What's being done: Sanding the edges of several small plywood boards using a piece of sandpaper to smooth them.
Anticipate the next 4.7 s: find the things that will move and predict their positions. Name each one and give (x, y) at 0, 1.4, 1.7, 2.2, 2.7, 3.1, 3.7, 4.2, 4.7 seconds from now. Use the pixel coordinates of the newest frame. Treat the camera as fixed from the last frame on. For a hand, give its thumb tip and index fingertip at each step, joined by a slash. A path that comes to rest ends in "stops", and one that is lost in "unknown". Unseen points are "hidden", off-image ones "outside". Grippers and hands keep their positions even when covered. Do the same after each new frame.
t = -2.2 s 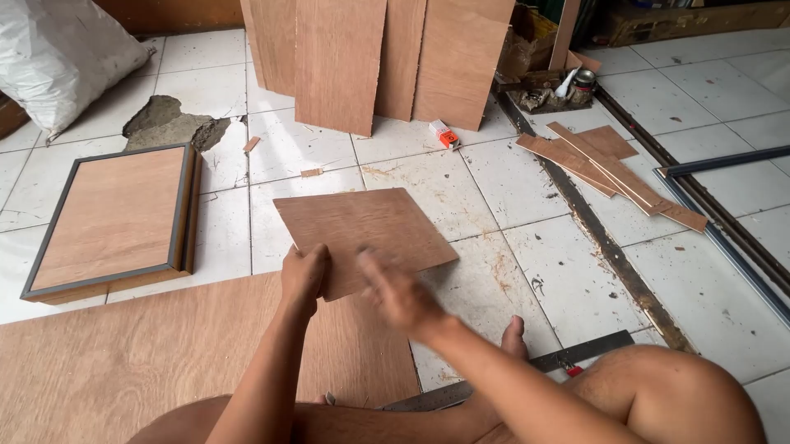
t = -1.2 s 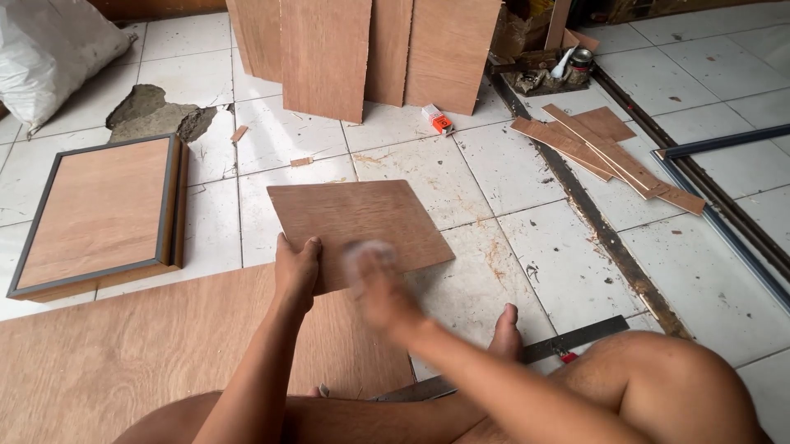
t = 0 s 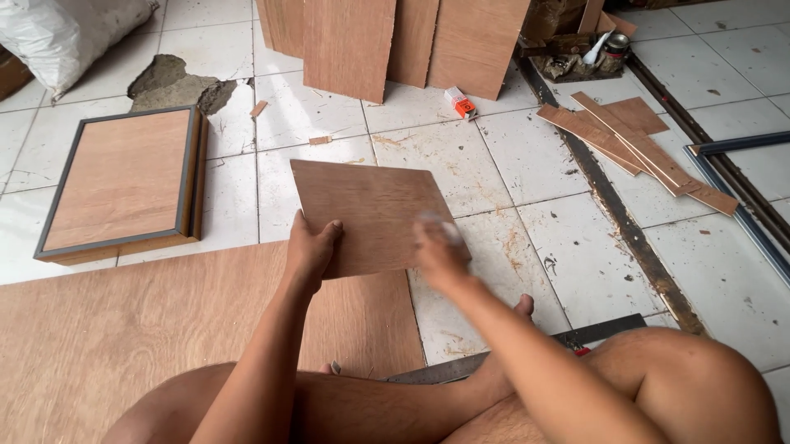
small plywood board: (377, 217) (391, 227) (405, 229) (416, 238) (421, 238) (420, 232) (419, 230) (402, 239) (418, 253)
piece of sandpaper: (442, 232) (453, 235) (388, 241) (400, 232) (422, 212) (390, 210) (453, 192) (408, 202) (432, 177)
left hand: (343, 221)/(325, 216) (358, 234)/(333, 223) (366, 241)/(344, 231) (374, 246)/(356, 237) (381, 247)/(364, 234) (382, 245)/(360, 229) (384, 242)/(371, 224) (347, 251)/(345, 224) (375, 239)/(370, 229)
right hand: (427, 249)/(420, 228) (444, 246)/(429, 230) (379, 272)/(369, 239) (392, 258)/(381, 228) (409, 230)/(399, 200) (384, 238)/(368, 203) (431, 205)/(428, 180) (397, 220)/(380, 194) (415, 180)/(413, 159)

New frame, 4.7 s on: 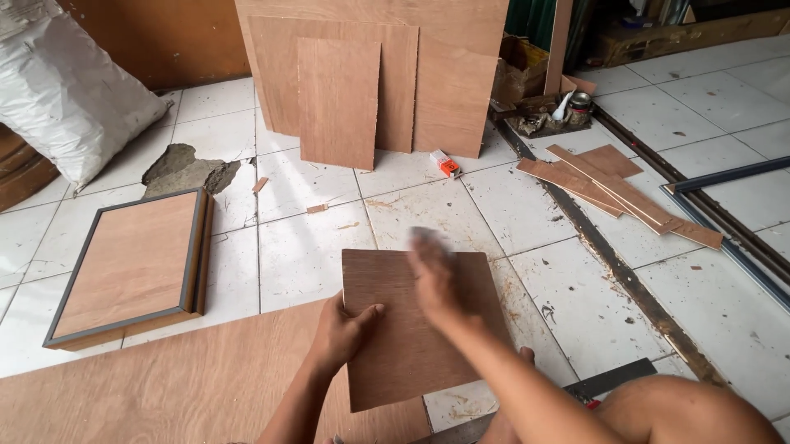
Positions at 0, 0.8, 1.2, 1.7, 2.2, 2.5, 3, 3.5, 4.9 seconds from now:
small plywood board: (422, 321) (434, 325) (433, 326) (436, 328) (433, 326) (434, 322) (433, 317) (414, 320) (337, 294)
piece of sandpaper: (430, 244) (410, 246) (463, 246) (455, 245) (458, 240) (408, 238) (396, 239) (389, 261) (335, 339)
left hand: (380, 309)/(375, 300) (390, 311)/(379, 302) (391, 314)/(383, 305) (391, 315)/(383, 306) (391, 313)/(380, 311) (389, 314)/(378, 307) (389, 313)/(378, 309) (375, 309)/(365, 307) (287, 301)/(233, 278)
right hand: (414, 249)/(411, 229) (415, 269)/(389, 235) (461, 261)/(443, 232) (456, 265)/(439, 240) (457, 266)/(452, 235) (413, 267)/(391, 229) (407, 262)/(382, 232) (392, 290)/(376, 271) (343, 381)/(313, 348)

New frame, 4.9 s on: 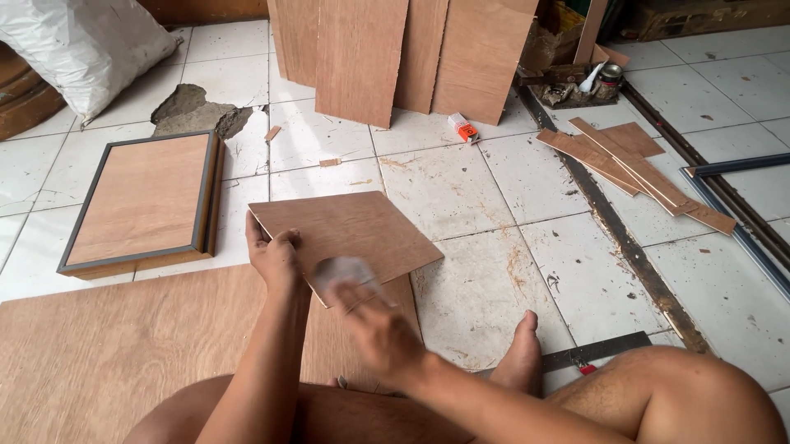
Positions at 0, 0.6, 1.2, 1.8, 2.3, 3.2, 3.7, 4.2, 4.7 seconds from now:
small plywood board: (346, 239) (340, 240) (353, 246) (391, 265) (389, 266) (415, 275) (393, 244) (395, 187) (342, 214)
piece of sandpaper: (344, 276) (348, 275) (357, 275) (353, 271) (403, 253) (413, 241) (432, 229) (454, 214) (437, 248)
left hand: (297, 241)/(245, 214) (294, 245)/(240, 218) (302, 242)/(255, 215) (333, 244)/(303, 211) (327, 218)/(314, 220) (340, 241)/(332, 246) (309, 221)/(304, 214) (369, 235)/(381, 203) (291, 213)/(298, 218)
right hand: (350, 316)/(323, 283) (356, 309)/(331, 285) (355, 305)/(334, 278) (351, 309)/(325, 277) (400, 293)/(385, 263) (396, 252)/(394, 274) (472, 217)/(476, 218) (454, 176)/(458, 189) (427, 228)/(443, 240)

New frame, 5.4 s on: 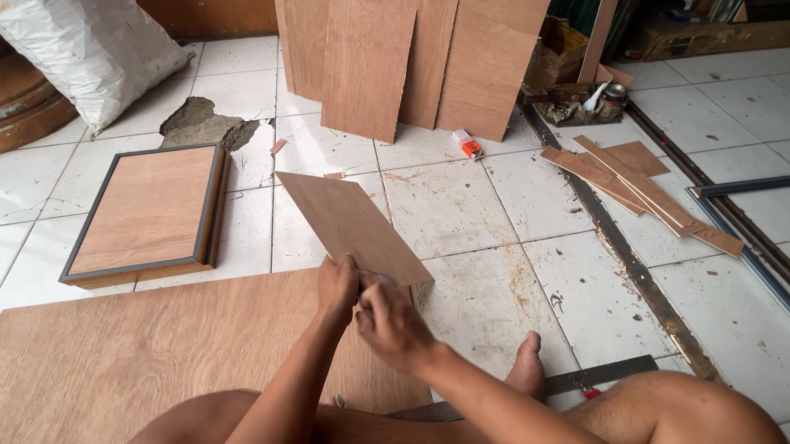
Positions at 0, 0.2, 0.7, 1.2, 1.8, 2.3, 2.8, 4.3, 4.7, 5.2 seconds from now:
small plywood board: (352, 231) (352, 233) (346, 234) (338, 234) (337, 237) (337, 235) (339, 235) (390, 243) (369, 227) (363, 221)
piece of sandpaper: (374, 281) (411, 279) (403, 280) (420, 279) (428, 285) (406, 280) (421, 280) (461, 276) (418, 279) (379, 278)
left hand: (348, 264)/(356, 269) (345, 266)/(345, 261) (345, 264)/(342, 260) (345, 266)/(344, 264) (344, 270)/(341, 268) (343, 267)/(343, 268) (347, 267)/(347, 269) (342, 237)/(351, 254) (359, 238)/(365, 239) (349, 246)/(367, 273)
right hand: (362, 306)/(365, 308) (400, 300)/(391, 263) (396, 306)/(388, 265) (409, 304)/(404, 267) (413, 310)/(410, 270) (405, 299)/(410, 267) (419, 301)/(411, 269) (463, 253)/(462, 260) (418, 278)/(421, 256) (377, 300)/(359, 272)

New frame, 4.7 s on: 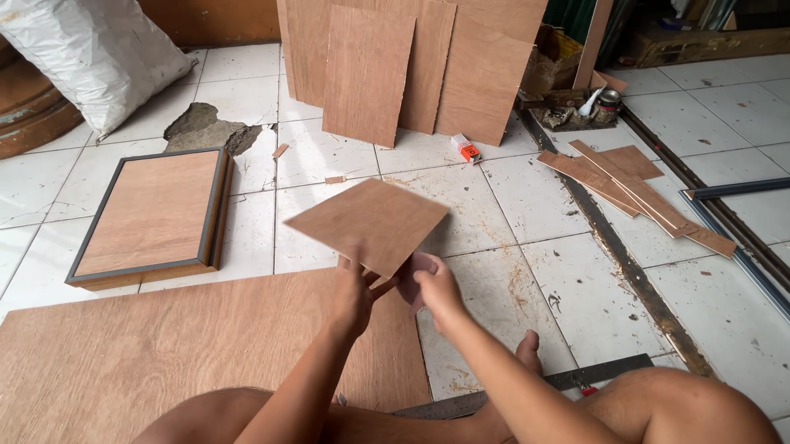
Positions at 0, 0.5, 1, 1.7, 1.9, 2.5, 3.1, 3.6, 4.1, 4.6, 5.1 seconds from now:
small plywood board: (368, 226) (362, 220) (375, 230) (385, 230) (386, 235) (379, 240) (378, 242) (388, 247) (405, 254) (384, 246) (350, 232)
piece of sandpaper: (416, 276) (378, 274) (422, 263) (386, 279) (463, 266) (471, 269) (460, 267) (464, 275) (381, 274) (397, 285) (418, 253)
left hand: (359, 236)/(364, 238) (348, 245)/(367, 271) (356, 256)/(342, 270) (354, 249)/(353, 273) (353, 250)/(353, 273) (350, 255)/(349, 277) (349, 259)/(345, 278) (349, 262)/(340, 283) (352, 246)/(356, 266) (331, 247)/(346, 264) (349, 252)/(352, 272)
right hand: (416, 275)/(419, 254) (377, 296)/(360, 268) (403, 273)/(392, 248) (365, 294)/(344, 256) (454, 279)/(443, 246) (458, 280)/(451, 248) (444, 284)/(443, 251) (452, 283)/(444, 253) (384, 295)/(366, 264) (388, 306)/(372, 278) (423, 271)/(408, 239)

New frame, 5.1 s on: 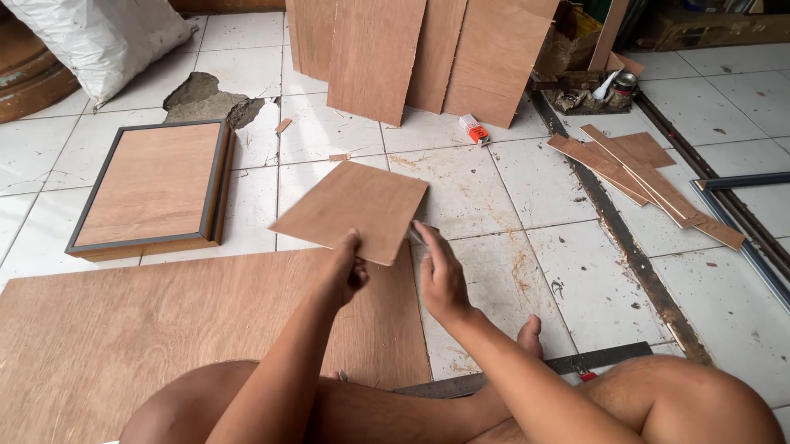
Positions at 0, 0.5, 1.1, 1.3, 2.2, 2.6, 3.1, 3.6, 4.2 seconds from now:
small plywood board: (355, 210) (348, 206) (382, 209) (398, 215) (389, 222) (387, 222) (394, 216) (390, 223) (419, 246)
piece of sandpaper: (426, 234) (427, 266) (441, 253) (466, 225) (449, 230) (421, 252) (405, 257) (370, 261) (462, 243)
left hand: (354, 231)/(357, 251) (343, 223)/(343, 239) (370, 228)/(363, 247) (378, 233)/(372, 254) (382, 243)/(366, 260) (379, 243)/(361, 257) (363, 228)/(366, 243) (331, 212)/(333, 212) (362, 231)/(365, 238)
right hand: (430, 253)/(416, 220) (427, 289)/(420, 251) (438, 268)/(437, 239) (456, 245)/(459, 211) (446, 253)/(443, 211) (417, 263)/(407, 233) (398, 276)/(381, 246) (385, 279)/(356, 249) (454, 256)/(441, 232)

